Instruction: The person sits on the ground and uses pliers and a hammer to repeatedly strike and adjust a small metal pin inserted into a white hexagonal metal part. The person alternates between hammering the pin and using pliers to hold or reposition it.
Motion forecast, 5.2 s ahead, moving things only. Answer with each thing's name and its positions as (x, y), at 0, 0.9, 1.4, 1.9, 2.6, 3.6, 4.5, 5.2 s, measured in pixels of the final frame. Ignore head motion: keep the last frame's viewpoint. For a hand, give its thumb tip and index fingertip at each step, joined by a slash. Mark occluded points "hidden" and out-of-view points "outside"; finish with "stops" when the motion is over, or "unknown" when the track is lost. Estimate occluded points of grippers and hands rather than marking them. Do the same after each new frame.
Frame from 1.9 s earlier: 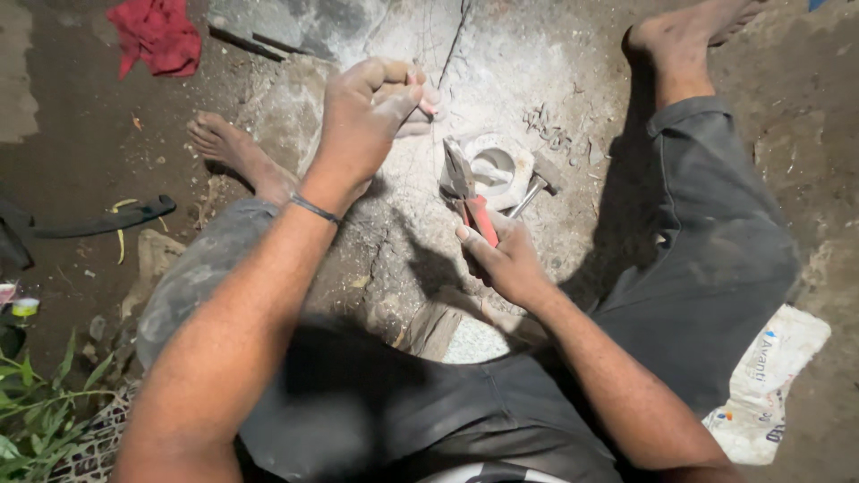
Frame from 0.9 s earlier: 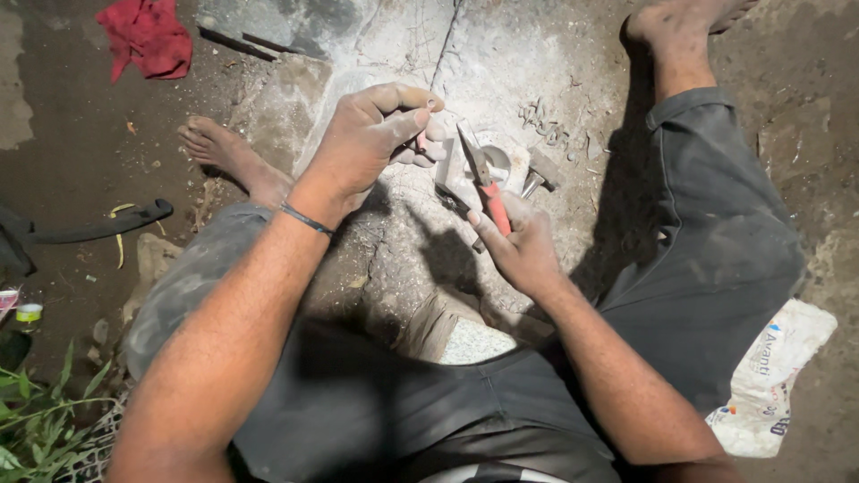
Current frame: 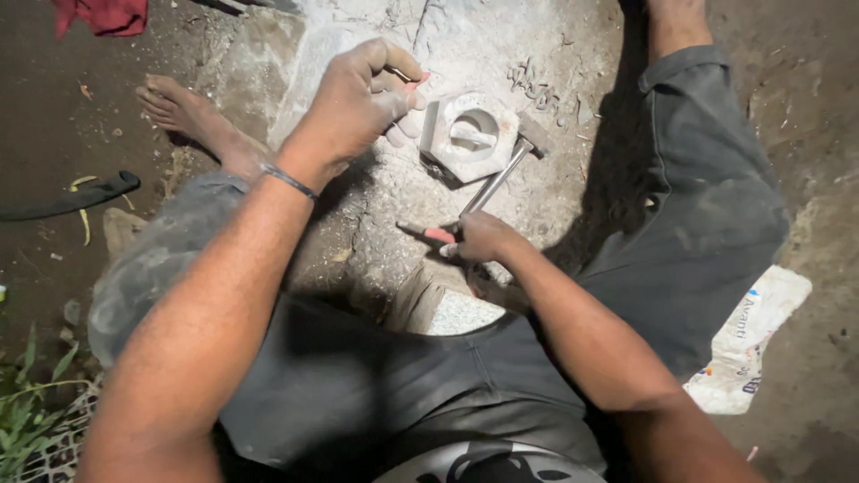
red-handled pliers: (432, 235) (453, 232) stops
metal-handled hammer: (510, 165) (511, 137) (529, 113) (435, 121) (479, 99) (463, 91) (498, 90) (492, 84)
small orange pin piece: (415, 83) (447, 124) (451, 120) (440, 113) (452, 114) (444, 109) (479, 130) (446, 112)
left hand: (416, 101)/(418, 80) (436, 124)/(437, 121) (439, 122)/(440, 115) (434, 119)/(442, 113) (425, 124)/(435, 116) (428, 118)/(434, 117) (476, 137)/(480, 120) (432, 117)/(436, 116)
right hand: (450, 249)/(464, 241) (529, 157)/(520, 164) (543, 133)/(547, 142) (471, 150)/(475, 170) (508, 131)/(499, 143) (489, 120)/(497, 147) (494, 124)/(498, 137) (490, 118)/(496, 136)

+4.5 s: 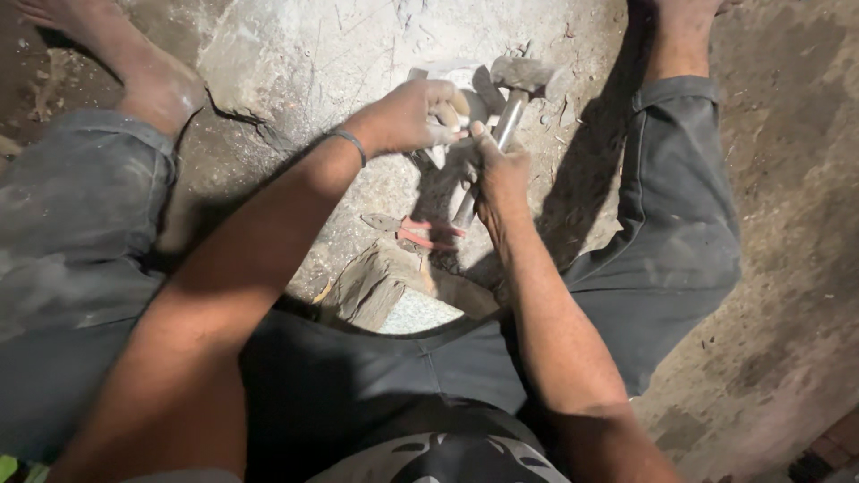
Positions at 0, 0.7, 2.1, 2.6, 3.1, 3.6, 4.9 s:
metal-handled hammer: (509, 118) (505, 115) (457, 146) (493, 129) (443, 174) (437, 228) (437, 228)
small orange pin piece: (460, 131) (423, 93) (411, 98) (427, 98) (417, 72) (471, 145) (464, 134)
left hand: (456, 140)/(463, 119) (406, 95)/(410, 95) (398, 90)/(411, 92) (419, 111)/(410, 109) (421, 80)/(423, 90) (443, 142)/(463, 134) (379, 115)/(395, 103)
right hand: (477, 128)/(478, 142) (478, 125)/(479, 145) (441, 149)/(444, 151) (480, 133)/(472, 160) (435, 197)/(458, 198) (492, 142)/(481, 139) (464, 142)/(476, 155)

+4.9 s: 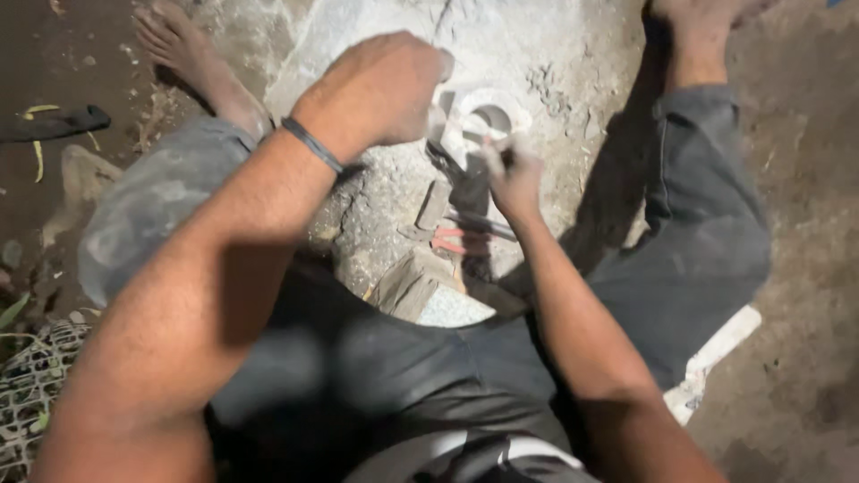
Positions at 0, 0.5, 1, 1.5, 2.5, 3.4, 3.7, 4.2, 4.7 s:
red-handled pliers: (443, 239) (443, 239) (441, 245) (440, 254) (528, 164) (548, 114) (548, 113) (546, 110) (540, 123)
small orange pin piece: (486, 140) (519, 135) (493, 75) (497, 91) (468, 40) (476, 65) (476, 63) (473, 62) (474, 76)
left hand: (411, 109)/(424, 100) (509, 138)/(519, 124) (498, 68)/(509, 69) (500, 76)/(514, 70) (460, 66)/(472, 51) (475, 85)/(487, 65) (474, 84)/(486, 65) (477, 82)/(481, 64) (471, 92)/(475, 74)
right hand: (486, 146)/(498, 158) (510, 146)/(527, 147) (452, 267)/(465, 260) (440, 266)/(452, 261) (505, 198)/(511, 183) (553, 168)/(570, 138) (554, 164)/(571, 132) (554, 166)/(571, 133) (544, 172)/(559, 142)

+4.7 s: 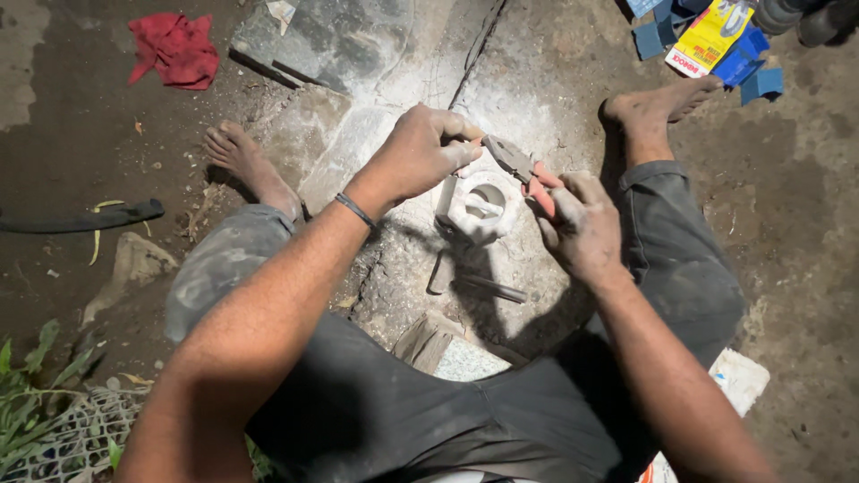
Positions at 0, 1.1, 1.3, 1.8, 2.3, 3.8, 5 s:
red-handled pliers: (529, 173) (527, 172) (527, 173) (518, 200) (497, 273) (525, 249) (525, 249)
metal-handled hammer: (472, 280) (472, 280) (472, 280) (472, 280) (472, 280) (471, 230) (488, 207)
small orange pin piece: (476, 141) (473, 146) (473, 143) (464, 133) (453, 139) (461, 191) (457, 191)
left hand: (475, 151)/(477, 140) (473, 155)/(471, 147) (472, 155)/(469, 148) (466, 140)/(475, 132) (456, 130)/(461, 134) (449, 191)/(453, 186) (450, 189)/(453, 186)
right hand: (537, 212)/(545, 186) (548, 210)/(551, 186) (541, 211)/(545, 186) (510, 233)/(519, 219) (506, 282)/(512, 276) (461, 259)/(473, 268) (477, 219)/(476, 231)

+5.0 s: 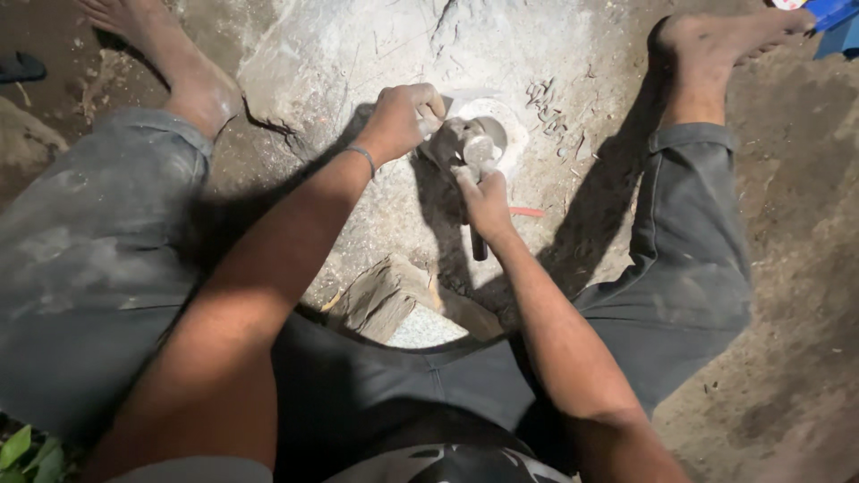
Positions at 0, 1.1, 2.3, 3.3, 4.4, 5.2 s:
metal-handled hammer: (478, 177) (476, 179) (448, 211) (446, 229) stops
small orange pin piece: (442, 122) (436, 125) (444, 125) (533, 175) (500, 157) (514, 154)
left hand: (433, 118)/(438, 114) (431, 127)/(430, 122) (435, 131)/(429, 134) (448, 140)/(438, 98) (427, 143)/(415, 111) (419, 138)/(411, 103)
right hand: (461, 168)/(457, 180) (454, 177)/(458, 184) (442, 217)/(460, 215) (529, 181)/(537, 180) (508, 159)/(518, 151) (521, 161)/(527, 163)

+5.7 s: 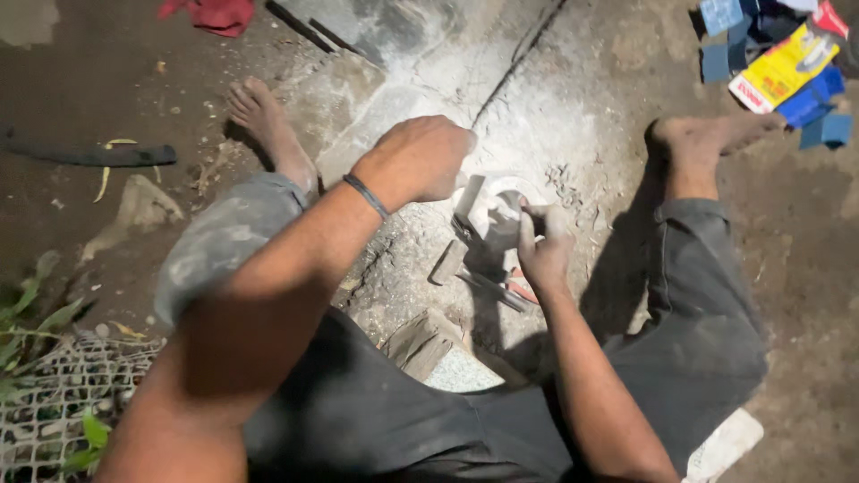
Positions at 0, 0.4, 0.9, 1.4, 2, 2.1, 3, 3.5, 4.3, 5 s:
left hand: (441, 167)/(450, 157) (447, 172)/(454, 161) (443, 176)/(448, 170) (451, 178)/(457, 168) (497, 203)/(489, 189) (519, 196)/(519, 187) (493, 186)/(483, 170) (483, 189)/(481, 178) (465, 194)/(469, 181) (469, 194)/(469, 183)
right hand: (517, 218)/(523, 217) (508, 230)/(518, 225) (513, 231)/(522, 229) (521, 229)/(527, 227) (534, 210)/(534, 211) (529, 208)/(529, 207) (511, 221)/(520, 220) (520, 221)/(526, 219) (518, 217)/(527, 223) (530, 212)/(539, 215)

